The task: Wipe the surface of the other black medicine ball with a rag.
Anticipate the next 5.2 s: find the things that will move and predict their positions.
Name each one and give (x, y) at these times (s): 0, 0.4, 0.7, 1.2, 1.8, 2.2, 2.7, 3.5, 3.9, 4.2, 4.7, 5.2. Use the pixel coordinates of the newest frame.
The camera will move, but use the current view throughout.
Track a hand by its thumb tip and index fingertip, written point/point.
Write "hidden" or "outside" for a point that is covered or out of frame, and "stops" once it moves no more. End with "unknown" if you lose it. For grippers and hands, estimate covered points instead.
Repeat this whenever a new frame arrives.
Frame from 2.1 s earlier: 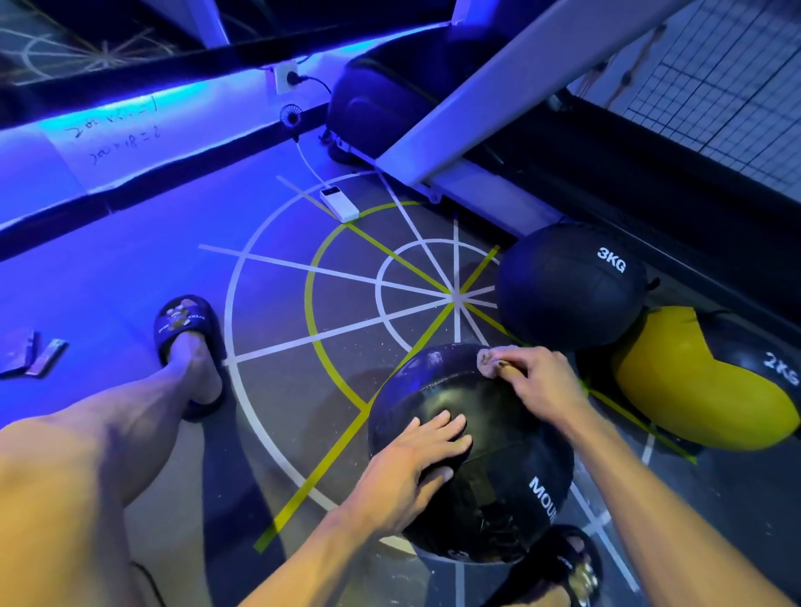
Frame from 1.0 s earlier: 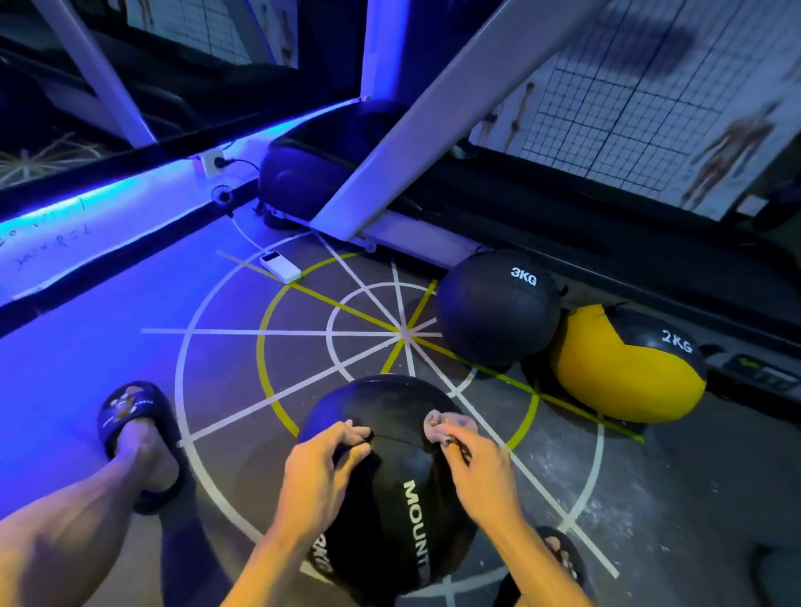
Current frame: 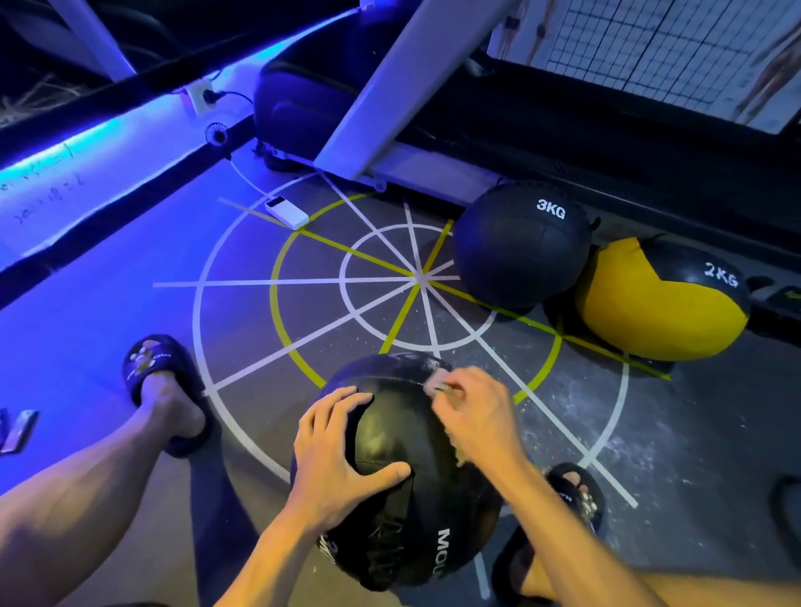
glossy black medicine ball: (398, 471) (395, 470) (397, 467) (399, 467) (397, 468) (398, 468) (402, 465) (402, 470) (399, 478) (405, 490) (409, 495) (412, 499)
small pinkish rag: (438, 386) (411, 377) (451, 437) (445, 428) (403, 386) (449, 437) (451, 431) (483, 459) (443, 464) (489, 486) (459, 514) (455, 502)
left hand: (409, 469)/(372, 395) (414, 470)/(379, 399) (417, 469)/(384, 398) (420, 468)/(388, 399) (423, 471)/(392, 400) (424, 471)/(394, 401) (425, 467)/(394, 399) (407, 477)/(379, 407) (392, 465)/(367, 425) (397, 486)/(371, 442) (394, 495)/(371, 446) (396, 500)/(375, 448)
right hand: (438, 393)/(435, 402) (412, 386)/(412, 396) (423, 388)/(432, 394) (420, 379)/(429, 388) (403, 390)/(399, 394) (422, 381)/(427, 390) (426, 379)/(434, 386) (485, 415)/(490, 430) (455, 392)/(449, 408) (493, 436)/(489, 443) (454, 446)/(475, 462) (454, 433)/(471, 455)

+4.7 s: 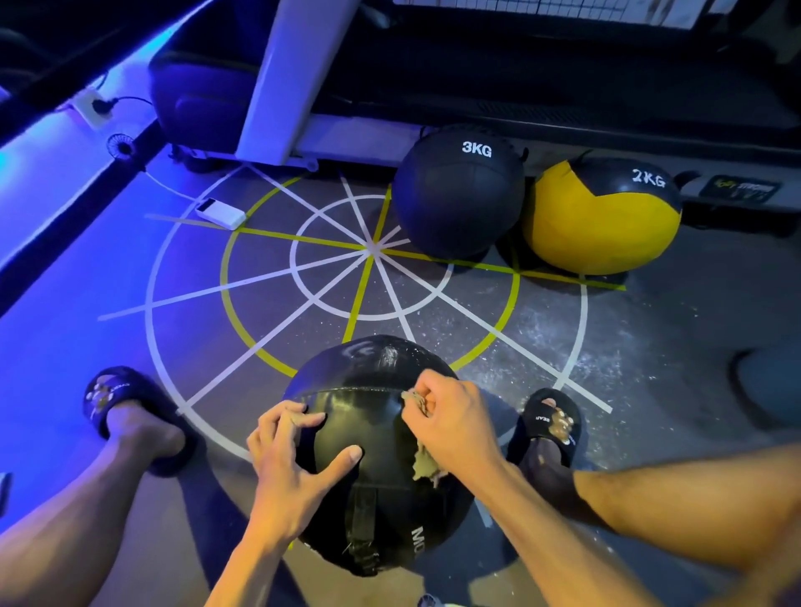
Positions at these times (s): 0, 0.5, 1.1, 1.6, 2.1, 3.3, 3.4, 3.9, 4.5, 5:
small pinkish rag: (427, 459) (421, 449) (460, 455) (400, 443) (412, 358) (375, 344) (397, 338) (371, 340) (371, 358) (392, 383)
left hand: (360, 457)/(330, 419) (361, 462)/(333, 419) (362, 460)/(333, 417) (364, 454)/(333, 416) (374, 459)/(319, 387) (378, 466)/(307, 389) (383, 463)/(313, 388) (379, 461)/(308, 385) (388, 467)/(322, 386) (348, 451)/(291, 369)
right hand: (412, 399)/(433, 409) (409, 386)/(428, 403) (446, 407)/(465, 414) (391, 386)/(404, 395) (417, 359)/(408, 362) (382, 346)/(374, 355) (398, 330)/(394, 346) (354, 349)/(358, 364) (377, 367)/(365, 378) (390, 417)/(374, 404)

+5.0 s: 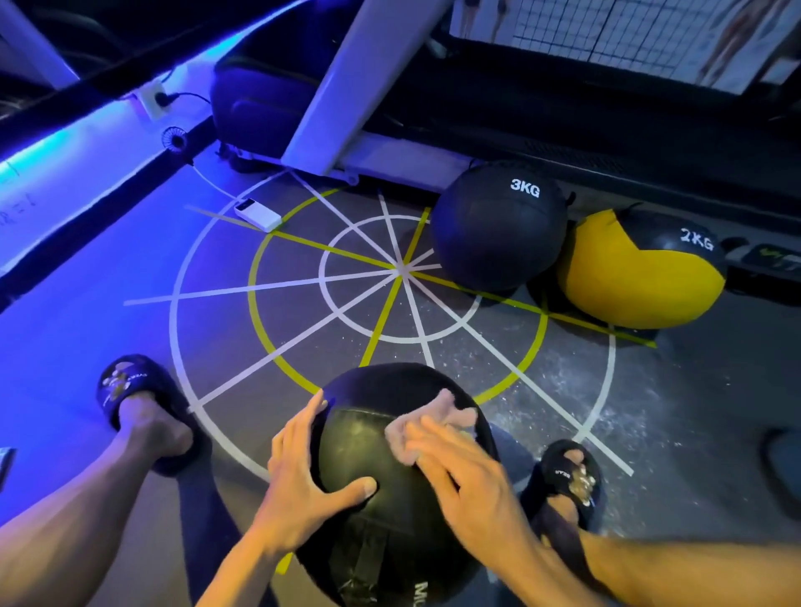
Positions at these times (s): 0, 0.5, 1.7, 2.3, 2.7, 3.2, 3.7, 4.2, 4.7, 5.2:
glossy black medicine ball: (394, 488) (364, 493) (350, 506) (355, 501) (357, 498) (384, 504) (379, 501) (381, 501) stops
small pinkish rag: (428, 422) (427, 428) (375, 396) (343, 432) (363, 430) (456, 442) (459, 449) (448, 434) (463, 438) (444, 424)
left hand: (376, 489)/(324, 390) (362, 457)/(331, 391) (357, 471)/(313, 392) (363, 474)/(315, 388) (375, 462)/(324, 381) (384, 484)/(329, 412) (384, 476)/(331, 407) (392, 475)/(341, 406) (401, 468)/(351, 404) (400, 467)/(353, 403)
right hand: (423, 458)/(407, 441) (400, 459)/(399, 425) (388, 405)/(370, 373) (346, 459)/(316, 428) (366, 462)/(337, 425) (427, 502)/(421, 442) (452, 509)/(433, 451) (450, 474)/(428, 448) (447, 436)/(445, 439) (432, 418)/(431, 423)

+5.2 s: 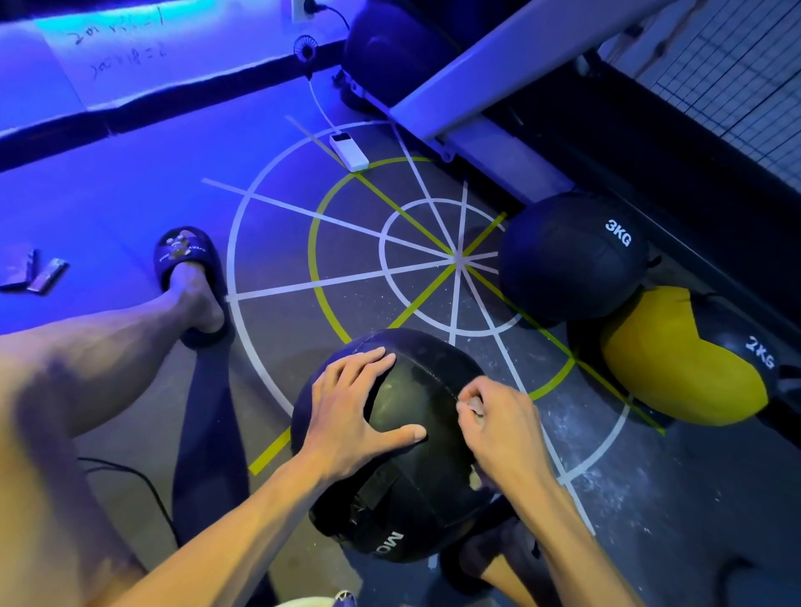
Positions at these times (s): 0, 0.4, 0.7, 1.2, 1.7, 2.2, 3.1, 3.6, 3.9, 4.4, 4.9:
glossy black medicine ball: (397, 444) (398, 444) (398, 444) (399, 444) (402, 448) (410, 455) (411, 474) (412, 464) (416, 460) (429, 458) (426, 452)
small pinkish rag: (473, 408) (483, 475) (473, 461) (490, 473) (491, 408) (451, 366) (440, 379) (439, 348) (445, 347) (462, 343) (454, 336)
left hand: (425, 427)/(396, 354) (430, 430)/(402, 356) (427, 427)/(400, 355) (431, 428)/(403, 355) (406, 413)/(379, 353) (419, 435)/(395, 366) (409, 446)/(392, 366) (395, 451)/(363, 472) (389, 466)/(341, 481) (422, 474)/(378, 459) (427, 456)/(390, 450)
right hand: (464, 399)/(462, 402) (478, 403)/(470, 408) (469, 397)/(461, 402) (486, 417)/(479, 420) (474, 417)/(478, 406) (436, 377)/(421, 369) (437, 396)/(426, 363) (438, 353)/(433, 348) (448, 352)/(442, 343) (462, 346)/(455, 333) (449, 334)/(447, 326)

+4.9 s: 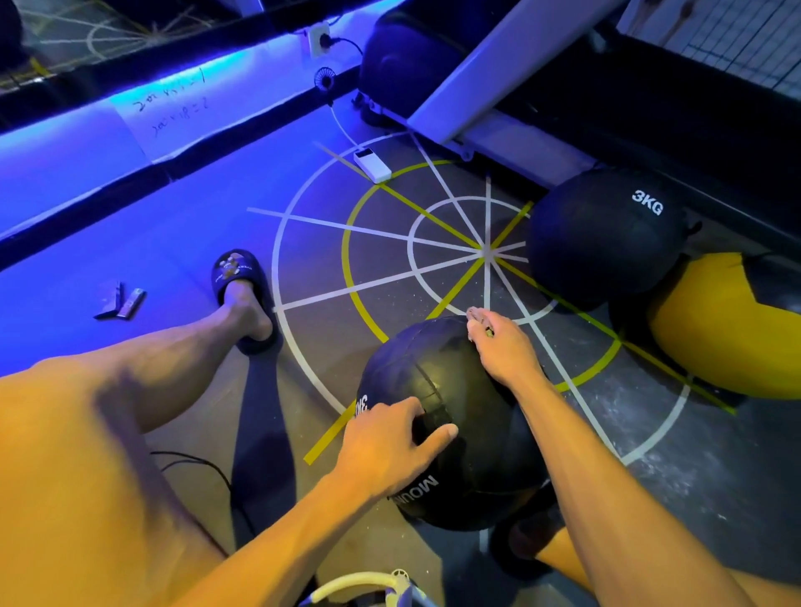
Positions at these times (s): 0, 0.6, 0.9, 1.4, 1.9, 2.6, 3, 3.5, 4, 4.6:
glossy black medicine ball: (454, 423) (432, 366) (405, 361) (383, 361) (374, 360) (372, 378) stops
small pinkish rag: (478, 319) (521, 413) (490, 400) (405, 357) (407, 310) (413, 350) (402, 349) (406, 324) (397, 308) (437, 331)
left hand: (454, 425)/(422, 424) (478, 325)/(449, 336) (373, 326)/(348, 343) (356, 336)/(347, 304) (340, 347)/(332, 314) (371, 306)/(373, 291) (346, 319)/(350, 300) (345, 319)/(350, 301) (350, 321)/(352, 305) (344, 324)/(347, 309)
right hand: (472, 316)/(471, 311) (541, 393)/(520, 394) (518, 396)/(498, 388) (383, 373)/(387, 332) (404, 331)/(391, 304) (416, 366)/(423, 334) (392, 359)/(400, 327) (406, 335)/(403, 311) (393, 314)/(387, 300) (438, 335)/(432, 320)

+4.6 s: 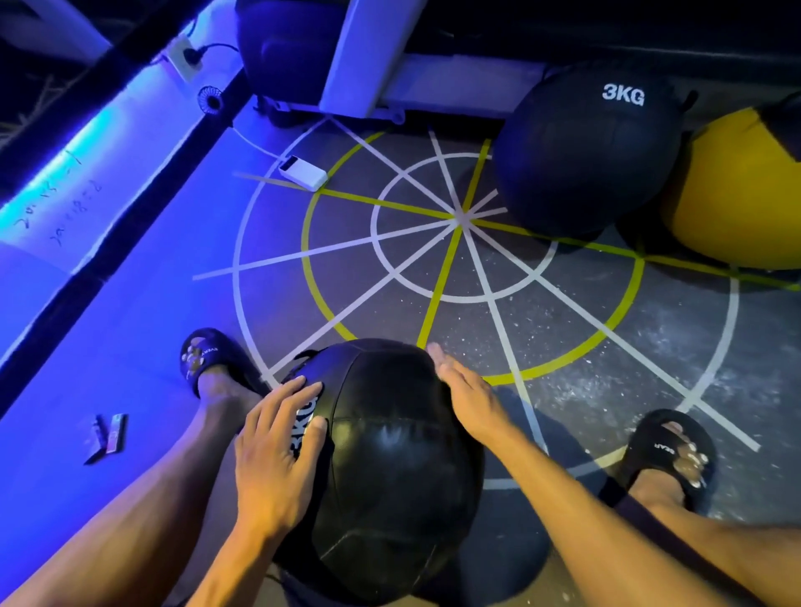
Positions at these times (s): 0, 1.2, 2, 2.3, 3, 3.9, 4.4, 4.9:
glossy black medicine ball: (376, 469) (386, 511) (391, 432) (386, 428) (393, 440) (393, 446) (402, 466) (407, 499)
small pinkish rag: (436, 355) (395, 421) (491, 360) (384, 374) (482, 353) (420, 318) (446, 334) (417, 346)
left hand: (319, 415)/(320, 386) (336, 382)/(315, 412) (401, 429)/(395, 440) (393, 431)/(392, 435) (346, 417)/(336, 377) (380, 429)/(337, 369) (358, 416)/(342, 387) (381, 456)/(357, 406)
right hand: (439, 363)/(425, 343) (398, 433)/(375, 404) (489, 371)/(481, 340) (394, 380)/(377, 342) (484, 353)/(463, 342) (427, 315)/(416, 318) (453, 334)/(435, 319) (424, 349)/(403, 347)

